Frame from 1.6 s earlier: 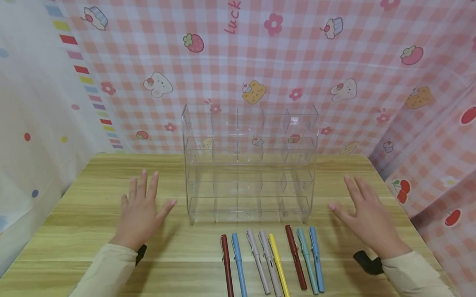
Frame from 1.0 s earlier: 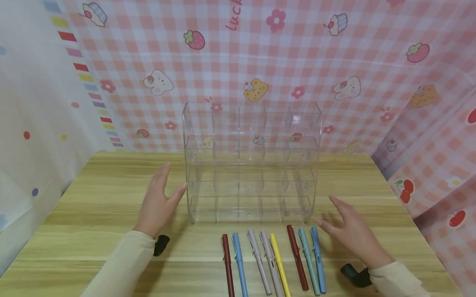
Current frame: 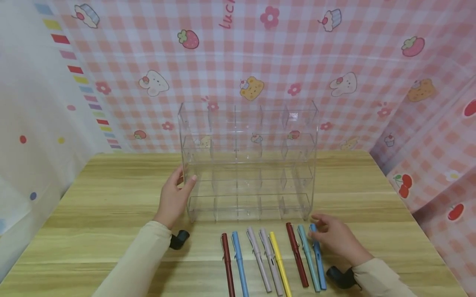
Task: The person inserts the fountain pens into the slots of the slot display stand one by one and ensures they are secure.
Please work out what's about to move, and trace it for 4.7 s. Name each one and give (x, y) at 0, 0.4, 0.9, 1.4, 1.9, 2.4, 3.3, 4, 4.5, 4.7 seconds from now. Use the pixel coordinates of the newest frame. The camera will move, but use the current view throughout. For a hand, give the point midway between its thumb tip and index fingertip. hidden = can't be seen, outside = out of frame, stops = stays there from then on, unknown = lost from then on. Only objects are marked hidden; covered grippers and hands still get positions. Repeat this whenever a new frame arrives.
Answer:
blue fountain pen: (318, 257) (318, 257) (319, 258) (319, 258) (323, 246) (330, 222) (315, 171) (301, 128) (294, 101) (287, 98)
right hand: (305, 221) (305, 224) (306, 228) (306, 227) (315, 213) (329, 192) (331, 152) (325, 112) (318, 94) (310, 92)

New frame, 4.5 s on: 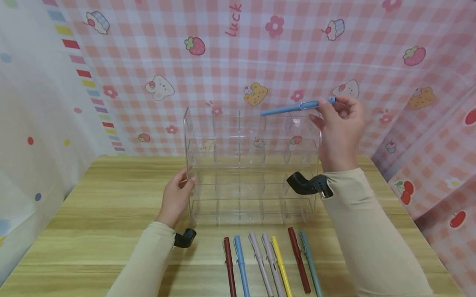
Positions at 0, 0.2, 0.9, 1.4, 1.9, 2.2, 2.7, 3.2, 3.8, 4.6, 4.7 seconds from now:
blue fountain pen: (298, 106) (292, 104) (275, 108) (270, 111) (267, 114) stops
right hand: (322, 100) (314, 98) (292, 100) (285, 102) (280, 104) (278, 105) (279, 105) (302, 112) (311, 156) (307, 205) (307, 211)

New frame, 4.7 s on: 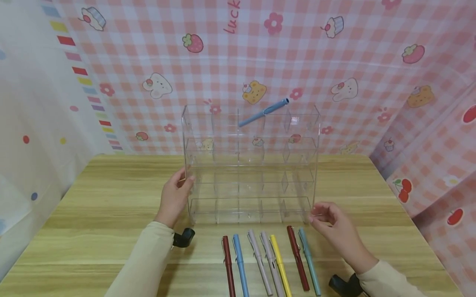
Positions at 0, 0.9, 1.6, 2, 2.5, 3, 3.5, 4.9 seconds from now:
mint green fountain pen: (310, 262) (310, 262) (310, 261) (313, 262) (315, 260) (315, 246) (318, 213) (329, 117)
right hand: (306, 209) (298, 227) (295, 231) (297, 234) (299, 229) (304, 214) (316, 184) (349, 106)

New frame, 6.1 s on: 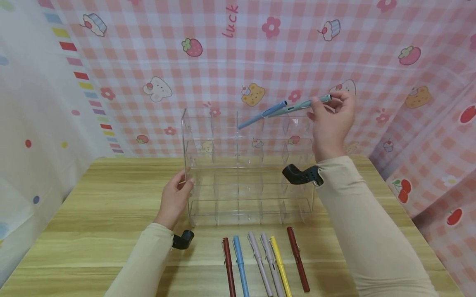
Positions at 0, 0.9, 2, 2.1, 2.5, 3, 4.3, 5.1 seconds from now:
mint green fountain pen: (299, 106) (290, 113) stops
right hand: (315, 97) (302, 103) (305, 104) (309, 105) (321, 123) (319, 162) (288, 227) (285, 229)

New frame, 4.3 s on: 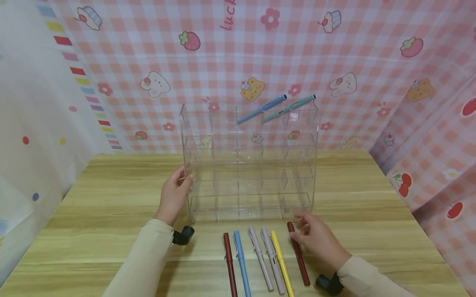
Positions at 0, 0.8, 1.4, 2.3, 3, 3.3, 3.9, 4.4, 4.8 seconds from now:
dark red fountain pen: (298, 253) (298, 254) (300, 255) (303, 239) (310, 199) (310, 176) (301, 145) (288, 132) (275, 134)
right hand: (288, 222) (285, 224) (287, 226) (291, 208) (309, 170) (314, 152) (315, 128) (304, 120) (289, 123)

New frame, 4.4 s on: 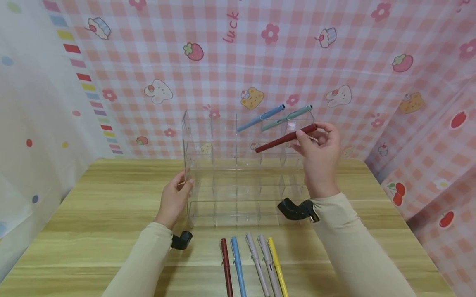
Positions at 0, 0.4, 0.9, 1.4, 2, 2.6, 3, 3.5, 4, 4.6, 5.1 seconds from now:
dark red fountain pen: (286, 139) (274, 140) (267, 145) (264, 148) (261, 150) stops
right hand: (301, 128) (288, 131) (279, 136) (274, 140) (272, 142) (270, 140) (268, 140) (268, 141) (267, 143) (272, 144) (287, 169)

